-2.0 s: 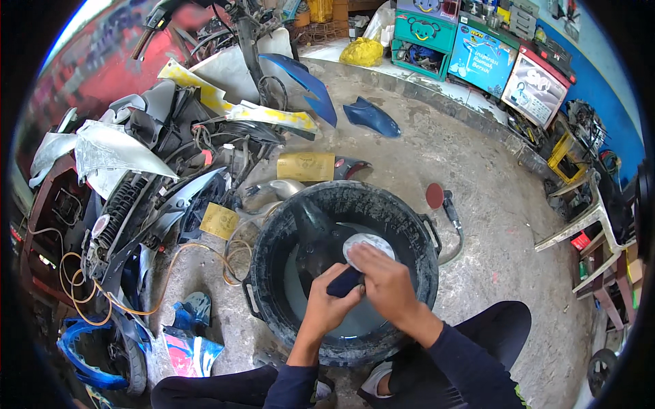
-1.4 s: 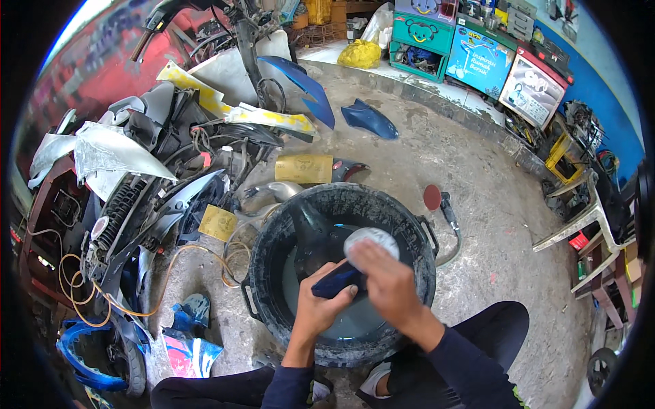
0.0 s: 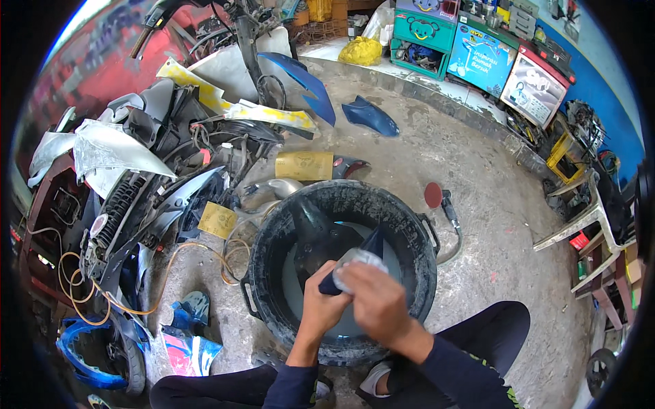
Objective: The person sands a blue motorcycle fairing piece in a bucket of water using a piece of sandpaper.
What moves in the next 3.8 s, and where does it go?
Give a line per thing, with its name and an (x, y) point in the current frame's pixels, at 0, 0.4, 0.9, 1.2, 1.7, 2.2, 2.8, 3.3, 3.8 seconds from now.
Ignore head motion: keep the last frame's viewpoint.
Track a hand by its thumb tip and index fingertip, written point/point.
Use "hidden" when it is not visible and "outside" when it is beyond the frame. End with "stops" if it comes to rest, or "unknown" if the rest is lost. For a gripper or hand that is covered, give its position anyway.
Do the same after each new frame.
dark blue triangular fairing piece: (334, 282) (343, 275) (351, 266) (348, 270) (337, 276) (333, 281) stops
round sandpaper disc, red with white back: (360, 269) (373, 259) (384, 241) (381, 249) (373, 262) (367, 270) (373, 260) (368, 268) (371, 267)
right hand: (357, 286)/(345, 272) (367, 271)/(358, 257) (381, 257)/(369, 245) (375, 261)/(366, 249) (361, 279)/(353, 260) (354, 291)/(347, 271) (356, 284)/(351, 265) (356, 289)/(352, 267) (353, 292)/(352, 268)

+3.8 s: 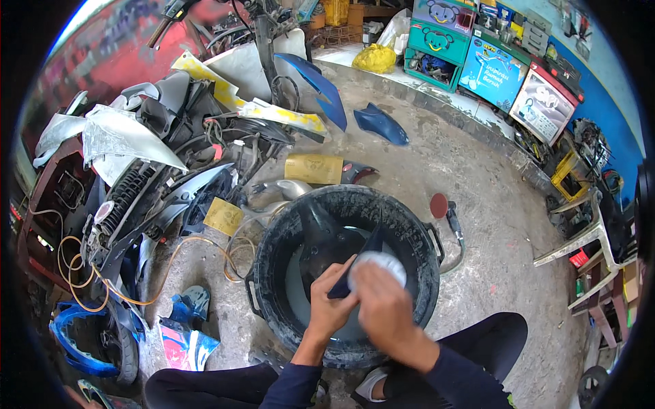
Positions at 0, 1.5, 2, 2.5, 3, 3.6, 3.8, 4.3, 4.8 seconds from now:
dark blue triangular fairing piece: (342, 285) (358, 272) (362, 260) (363, 259) (347, 261) (342, 272) (328, 284) (357, 253) (366, 256)
round sandpaper disc, red with white back: (377, 272) (391, 255) (386, 268) (382, 279) (378, 287) (370, 294) (348, 269) (378, 263) (376, 274)
left hand: (362, 285)/(357, 255) (362, 287)/(356, 259) (359, 286)/(350, 256) (350, 285)/(347, 255) (337, 282)/(335, 262) (336, 288)/(332, 273) (343, 289)/(338, 274) (349, 281)/(346, 256) (350, 288)/(351, 260)
right hand: (358, 296)/(358, 272) (381, 269)/(376, 251) (372, 291)/(360, 256) (365, 311)/(340, 279) (383, 282)/(371, 274) (375, 287)/(367, 276) (359, 270)/(344, 258) (390, 279)/(371, 263) (391, 284)/(367, 243)

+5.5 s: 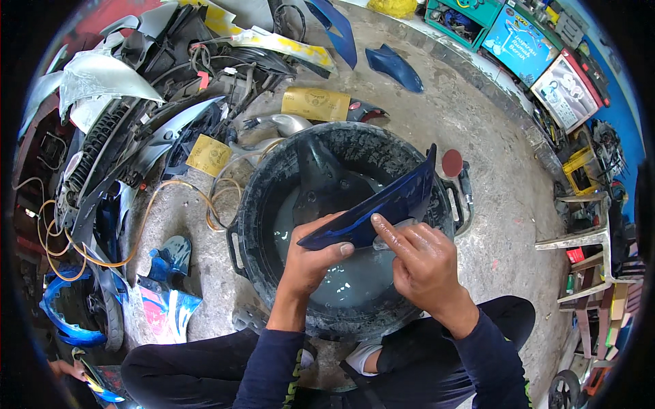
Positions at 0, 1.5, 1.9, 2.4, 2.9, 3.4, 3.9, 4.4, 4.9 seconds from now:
dark blue triangular fairing piece: (377, 210) (372, 214) (369, 217) (368, 217) (370, 214) (379, 201) (367, 210) (359, 253) (347, 251)
round sandpaper disc, red with white back: (390, 237) (393, 230) (392, 230) (393, 230) (394, 225) (395, 219) (392, 219) (396, 226) (379, 240)
left hand: (351, 248)/(354, 215) (325, 233)/(349, 207) (314, 222)/(342, 206) (314, 223)/(341, 208) (322, 228)/(348, 202) (335, 246)/(355, 200) (328, 223)/(339, 198) (324, 213)/(332, 210) (330, 210)/(310, 192)
right hand: (399, 252)/(377, 212) (400, 252)/(382, 220) (399, 254)/(380, 223) (396, 255)/(380, 225) (396, 251)/(380, 227) (396, 251)/(379, 226) (393, 251)/(376, 226) (409, 238)/(392, 214) (370, 250)/(367, 233)

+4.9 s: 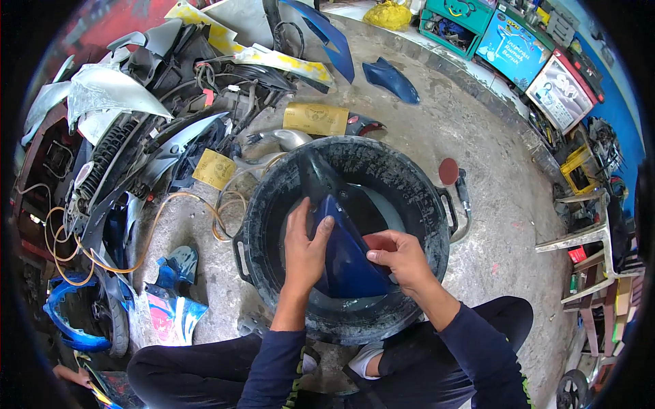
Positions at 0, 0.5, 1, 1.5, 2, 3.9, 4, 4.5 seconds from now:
dark blue triangular fairing piece: (346, 258) (350, 217) (330, 207) (328, 211) (331, 214) (333, 211) stops
round sandpaper disc, red with white back: (377, 246) (385, 239) (366, 226) (389, 223) (399, 216) (388, 235) (392, 213) (399, 208)
left hand: (329, 219)/(310, 202) (349, 233)/(341, 220) (323, 226)/(325, 208) (329, 234)/(333, 214) (331, 236)/(336, 222) (327, 241)/(335, 224) (330, 240)/(336, 224) (333, 243)/(340, 228)
right hand: (368, 256)/(365, 240) (380, 229)/(382, 217) (382, 245)/(371, 227) (382, 249)/(366, 229) (389, 241)/(376, 224) (398, 241)/(381, 231) (402, 233)/(384, 219) (406, 226)/(392, 208)

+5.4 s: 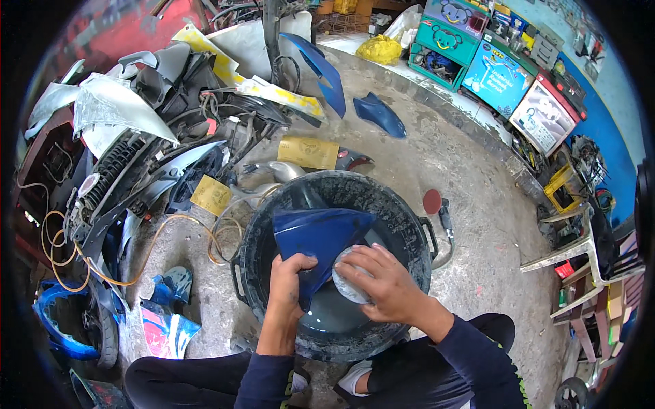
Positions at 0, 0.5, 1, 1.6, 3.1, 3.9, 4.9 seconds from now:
round sandpaper disc, red with white back: (354, 274) (367, 260) (371, 255) (377, 257) (385, 243) (388, 250) (374, 267)
right hand: (362, 297)/(343, 269) (374, 265)/(363, 245) (371, 271)/(357, 254) (370, 269)/(358, 254) (389, 250)/(374, 236) (381, 264)/(370, 248) (370, 281)/(356, 261)

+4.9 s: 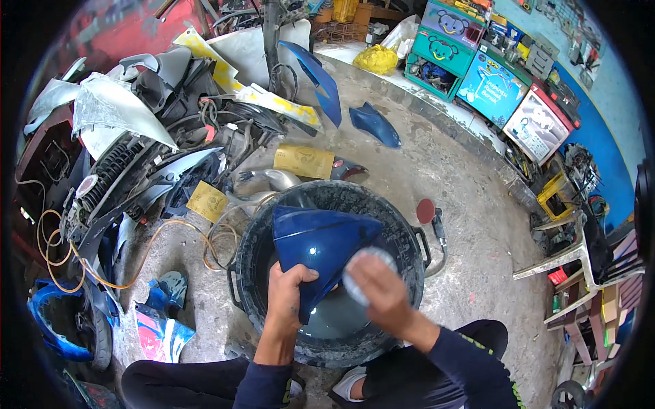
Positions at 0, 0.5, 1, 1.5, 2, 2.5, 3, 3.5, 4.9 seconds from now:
round sandpaper disc, red with white back: (368, 275) (374, 269) (381, 259) (378, 265) (384, 254) (371, 264) (360, 280) (350, 298) (369, 270)
right hand: (365, 288)/(351, 268) (375, 282)/(359, 263) (375, 277)/(363, 257) (372, 277)/(362, 256) (379, 267)/(367, 250) (365, 278)/(355, 263) (353, 292)/(343, 280) (343, 318)/(331, 305) (359, 285)/(352, 269)

